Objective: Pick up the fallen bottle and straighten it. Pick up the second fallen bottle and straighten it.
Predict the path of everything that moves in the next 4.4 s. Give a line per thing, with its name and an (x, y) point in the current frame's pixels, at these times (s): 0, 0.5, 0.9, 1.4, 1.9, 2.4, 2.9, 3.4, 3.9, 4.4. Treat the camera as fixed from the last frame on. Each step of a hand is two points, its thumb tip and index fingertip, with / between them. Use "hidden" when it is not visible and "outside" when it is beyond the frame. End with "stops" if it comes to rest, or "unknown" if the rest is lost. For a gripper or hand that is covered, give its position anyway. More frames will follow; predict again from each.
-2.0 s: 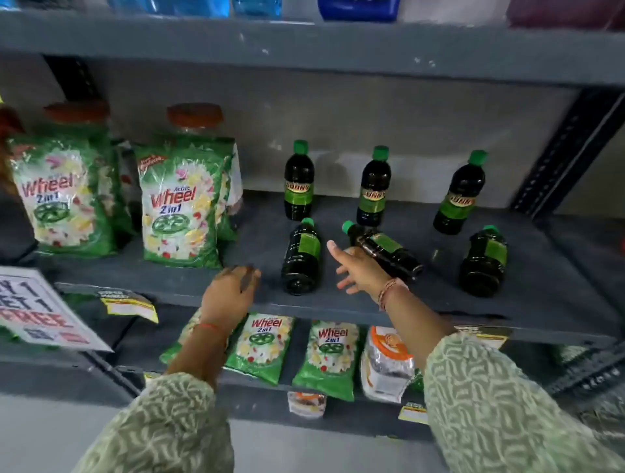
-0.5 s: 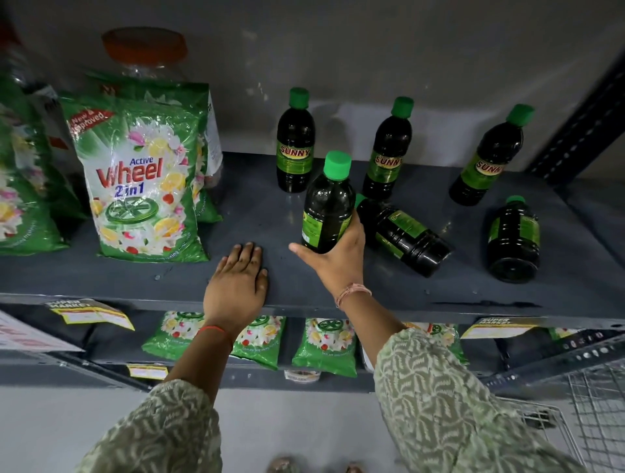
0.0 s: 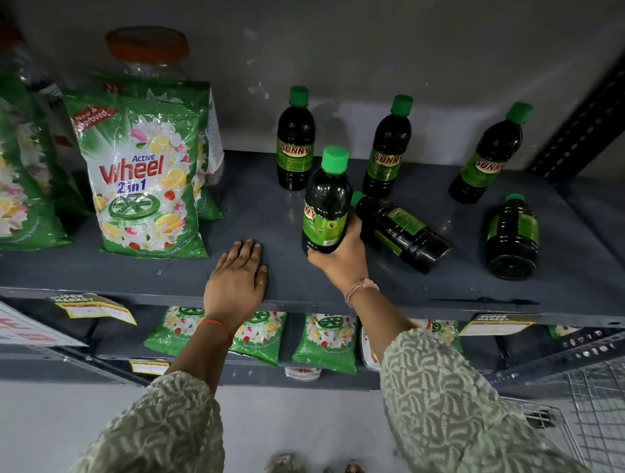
dark Sunny bottle with green cap: (326, 205) (329, 207) (328, 207) (333, 232) (332, 242) stops
dark Sunny bottle with green cap: (401, 232) (401, 232) (401, 232) (401, 232) (401, 232) (390, 218) (402, 210) (402, 217) (397, 217) (402, 232)
left hand: (264, 264)/(257, 240) (264, 265)/(256, 240) (262, 266)/(257, 241) (261, 265)/(256, 240) (264, 260)/(259, 240) (285, 263)/(277, 240) stops
right hand: (308, 252)/(337, 215) (317, 256)/(335, 222) (313, 255)/(334, 230) (322, 283)/(339, 257) (333, 277)/(359, 244) (377, 241)/(408, 215) (371, 239)/(409, 215) (378, 257)/(408, 224) (381, 261)/(405, 221) (381, 281)/(402, 252)

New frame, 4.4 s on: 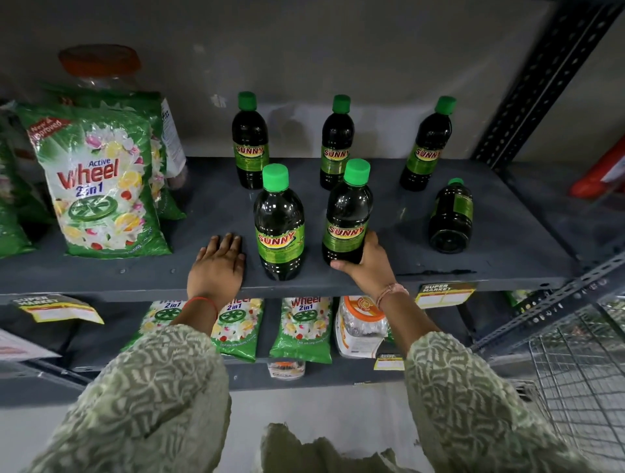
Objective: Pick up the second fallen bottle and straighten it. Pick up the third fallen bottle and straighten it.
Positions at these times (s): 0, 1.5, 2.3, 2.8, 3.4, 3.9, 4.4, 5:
dark Sunny bottle with green cap: (451, 216) (438, 196) (418, 203) (412, 208) (408, 209) (414, 220) (415, 224) (416, 225)
left hand: (241, 254)/(236, 234) (255, 263)/(250, 243) (254, 263)/(249, 241) (256, 261)/(250, 240) (254, 261)/(250, 240) (254, 261)/(250, 239) (254, 262)/(250, 240) (263, 279)/(252, 243)
right hand: (332, 262)/(351, 235) (407, 225)/(454, 219) (380, 235)/(428, 209) (389, 248)/(415, 229) (389, 254)/(417, 227) (385, 263)/(416, 239) (386, 268)/(416, 245) (361, 297)/(404, 265)

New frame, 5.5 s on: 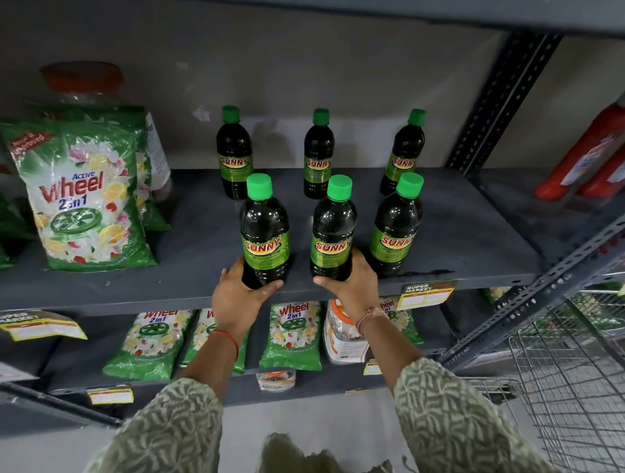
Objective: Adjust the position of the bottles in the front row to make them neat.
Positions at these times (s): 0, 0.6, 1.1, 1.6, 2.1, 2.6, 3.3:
dark Sunny bottle with green cap: (265, 234) (219, 233) stops
dark Sunny bottle with green cap: (333, 232) (335, 230) (335, 231) (327, 230) (338, 226) (343, 224) (347, 228)
dark Sunny bottle with green cap: (395, 228) (395, 228) (395, 228) (391, 226) (427, 224) (453, 223) (455, 227)
left hand: (282, 280)/(256, 257) (240, 278)/(218, 257) (228, 279)/(177, 258) (343, 281)/(308, 239) (356, 273)/(330, 244) (360, 269)/(331, 240) (354, 273)/(313, 238)
right hand: (314, 276)/(337, 251) (314, 275)/(336, 254) (318, 281)/(348, 252) (368, 271)/(404, 234) (406, 264)/(430, 239) (429, 264)/(449, 239) (424, 271)/(461, 241)

